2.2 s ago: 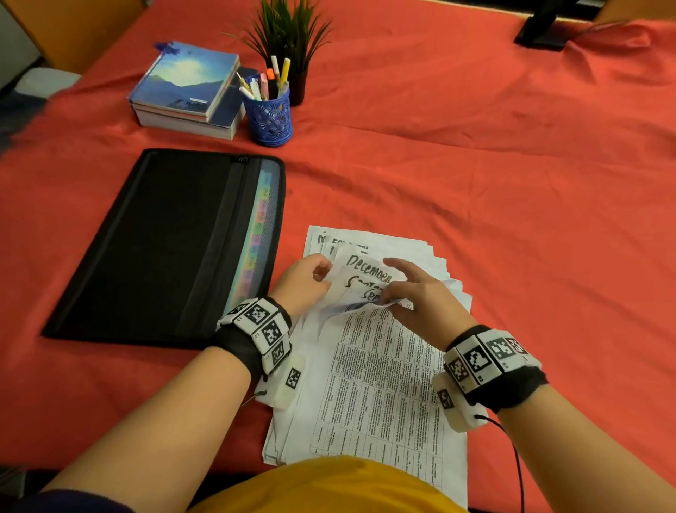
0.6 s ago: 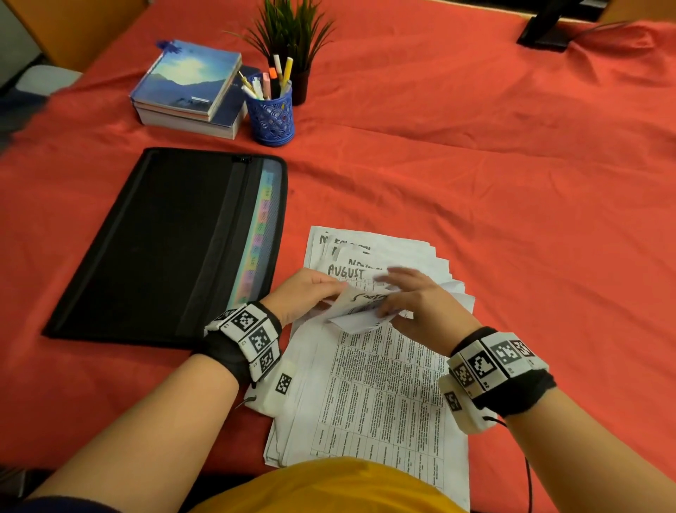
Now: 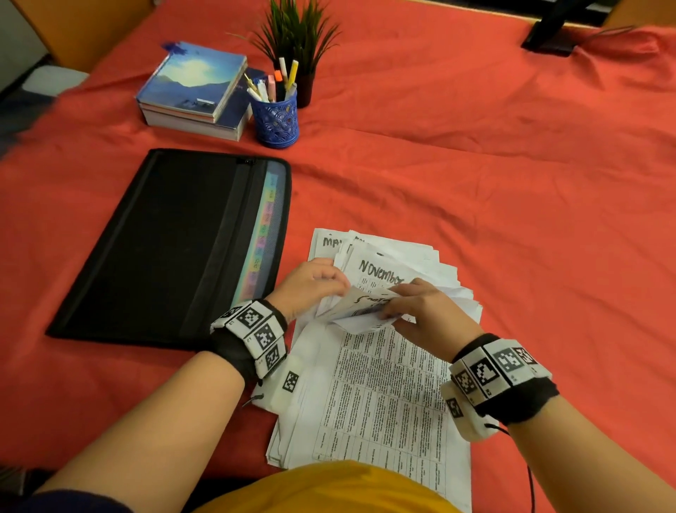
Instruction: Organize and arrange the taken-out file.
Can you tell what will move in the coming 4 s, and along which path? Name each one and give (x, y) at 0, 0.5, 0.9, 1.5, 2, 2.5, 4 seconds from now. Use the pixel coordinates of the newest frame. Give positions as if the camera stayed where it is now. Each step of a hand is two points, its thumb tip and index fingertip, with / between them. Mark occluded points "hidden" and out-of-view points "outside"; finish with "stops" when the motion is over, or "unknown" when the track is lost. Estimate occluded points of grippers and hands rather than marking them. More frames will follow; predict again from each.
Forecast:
printed sheet labeled February: hidden hidden hidden (358, 269) (365, 280) hidden (261, 247)
left hand: (344, 291)/(352, 288) (342, 286)/(358, 260) (344, 284)/(353, 276) (348, 281)/(354, 276) (348, 275)/(342, 252) (347, 271)/(348, 259) (162, 166)/(169, 169)
right hand: (400, 323)/(383, 322) (408, 319)/(389, 313) (405, 324)/(384, 318) (399, 318)/(382, 313) (394, 318)/(379, 316) (396, 319)/(380, 318) (407, 298)/(402, 280)

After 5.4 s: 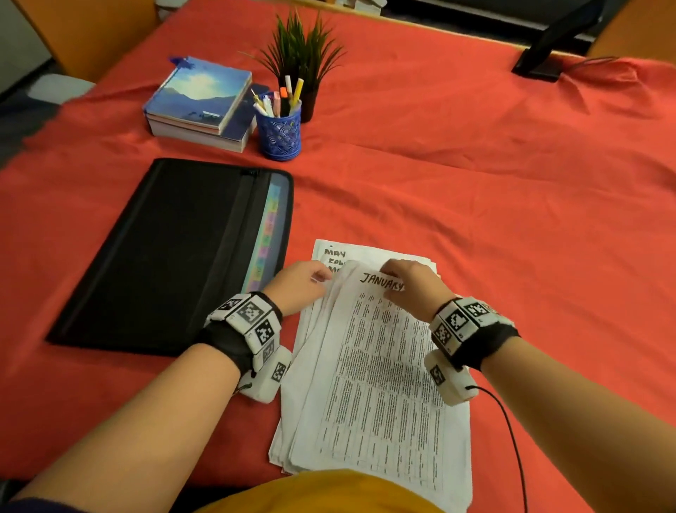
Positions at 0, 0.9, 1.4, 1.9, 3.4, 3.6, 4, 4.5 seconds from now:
stack of printed papers: (378, 370) (377, 378) (377, 378) (378, 375) (390, 383) (382, 380) (378, 376) (379, 383)
printed sheet labeled February: (337, 262) (337, 262) (343, 270) (359, 265) (353, 261) hidden hidden hidden
left hand: (322, 286)/(334, 277) (328, 275)/(334, 271) (316, 260)/(323, 252) (320, 277)/(316, 284) (343, 278)/(341, 293) (344, 287)/(350, 289) (353, 312)/(355, 305) (338, 304)/(332, 291)
right hand: (387, 291)/(383, 274) (384, 310)/(382, 305) (386, 321)/(387, 316) (393, 308)/(386, 306) (399, 297)/(393, 279) (393, 290)/(389, 272) (399, 299)/(394, 287) (391, 324)/(385, 321)

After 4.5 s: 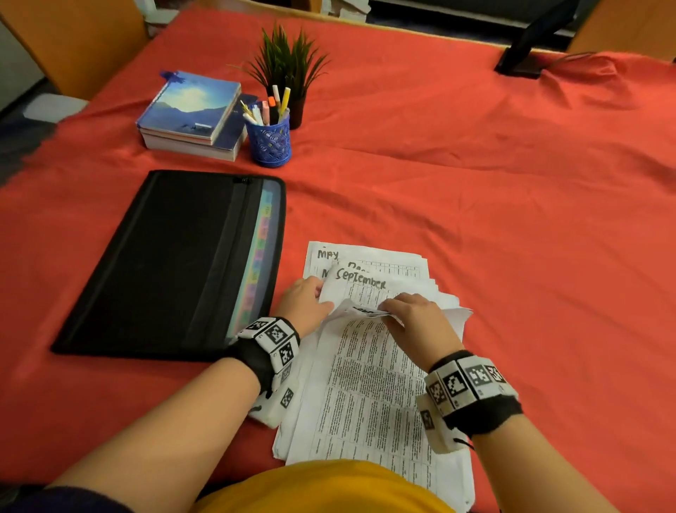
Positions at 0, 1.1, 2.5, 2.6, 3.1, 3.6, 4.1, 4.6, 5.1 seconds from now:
stack of printed papers: (375, 376) (391, 387) (388, 378) (389, 377) (390, 379) (390, 383) (390, 382) stops
left hand: (333, 302)/(326, 290) (341, 304)/(344, 306) (342, 281)/(352, 277) (344, 283)/(355, 278) (350, 287)/(363, 304) (353, 298)/(357, 297) (340, 296)/(344, 285) (340, 302)/(346, 298) (352, 298)/(353, 280)
right hand: (384, 318)/(378, 316) (392, 328)/(384, 326) (396, 329)/(385, 328) (395, 326)/(384, 324) (396, 329)/(388, 325) (402, 334)/(389, 330) (398, 331)/(389, 328) (394, 328)/(383, 326) (400, 329)/(388, 323)

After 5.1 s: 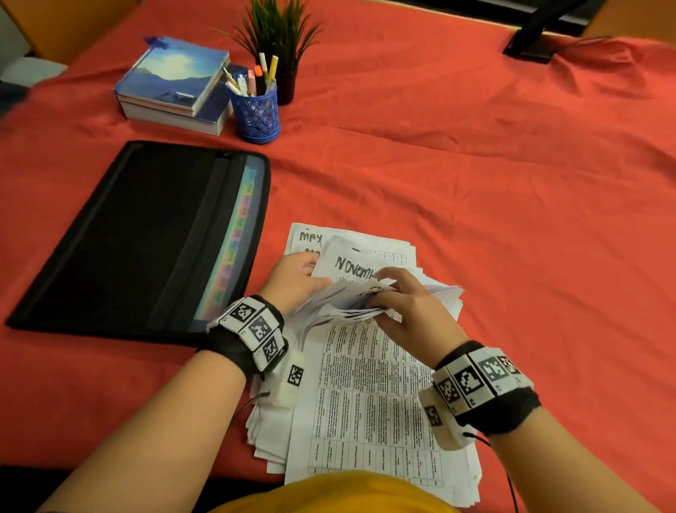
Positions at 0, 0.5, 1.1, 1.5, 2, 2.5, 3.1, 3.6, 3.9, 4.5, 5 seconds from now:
left hand: (330, 284)/(334, 264) (326, 273)/(329, 274) (331, 285)/(334, 267) (321, 281)/(324, 265) (320, 265)/(326, 263) (334, 281)/(333, 263) (325, 269)/(325, 294) (318, 293)/(328, 289) (311, 271)/(317, 266) (305, 297)/(312, 293) (290, 280)/(299, 261)

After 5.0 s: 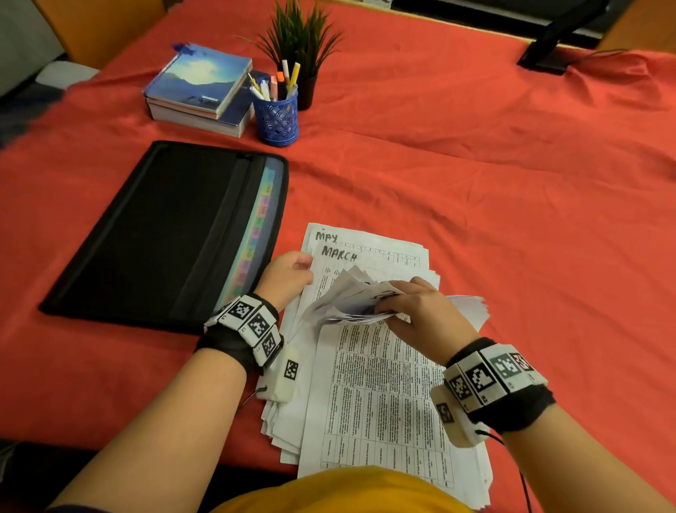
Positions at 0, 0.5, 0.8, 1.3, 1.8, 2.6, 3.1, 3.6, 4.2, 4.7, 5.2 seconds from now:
printed sheet labeled March: (340, 261) (345, 251) (340, 254) (324, 249) (244, 164) (358, 235) hidden hidden hidden hidden hidden
printed sheet labeled March: hidden hidden hidden hidden hidden (322, 257) (322, 257) (322, 257) (329, 260) (344, 244) (341, 245)
left hand: (307, 277)/(316, 260) (333, 278)/(338, 279) (333, 279)/(336, 277) (299, 256)/(294, 258) (160, 115)/(159, 103) (344, 269)/(350, 277) (321, 269)/(323, 270) (321, 289)/(335, 286) (323, 256)/(320, 264) (330, 232)/(338, 234) (340, 251)/(341, 260)
right hand: (392, 320)/(378, 318) (391, 311)/(375, 307) (392, 313)/(376, 307) (385, 287)/(376, 283) (396, 280)/(393, 281) (387, 271)/(386, 267) (389, 295)/(390, 282) (380, 289)/(380, 278) (399, 310)/(377, 296) (388, 301)/(362, 291) (387, 292)/(380, 291)

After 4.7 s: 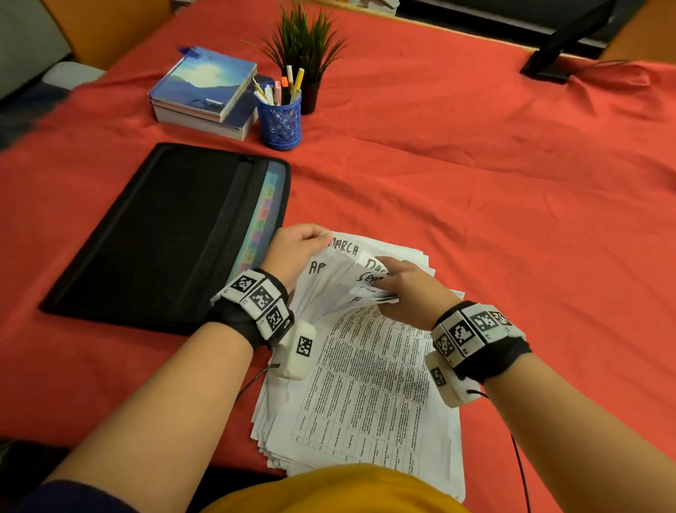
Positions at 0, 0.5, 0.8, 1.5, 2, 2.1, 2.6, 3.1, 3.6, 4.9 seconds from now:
stack of printed papers: (365, 366) (367, 366) (374, 367) (380, 362) (428, 365) (418, 365) (379, 359) stops
printed sheet labeled March: (344, 250) (342, 250) (332, 243) (250, 151) (351, 256) (348, 277) hidden hidden hidden hidden
left hand: (330, 237)/(338, 239) (340, 256)/(340, 265) (317, 243)/(311, 261) (164, 44)/(183, 57) (338, 225)/(332, 238) (351, 260)/(350, 270) (349, 295)/(355, 287) (332, 280)/(334, 272) (330, 300)/(344, 297) (349, 269)/(340, 256)
right hand: (387, 307)/(361, 296) (386, 298)/(379, 296) (398, 294)/(392, 293) (410, 281)/(406, 274) (496, 281)/(484, 267) (454, 291)/(441, 273) (385, 293)/(382, 249) (393, 307)/(385, 306) (399, 311)/(389, 304) (406, 315)/(392, 305)

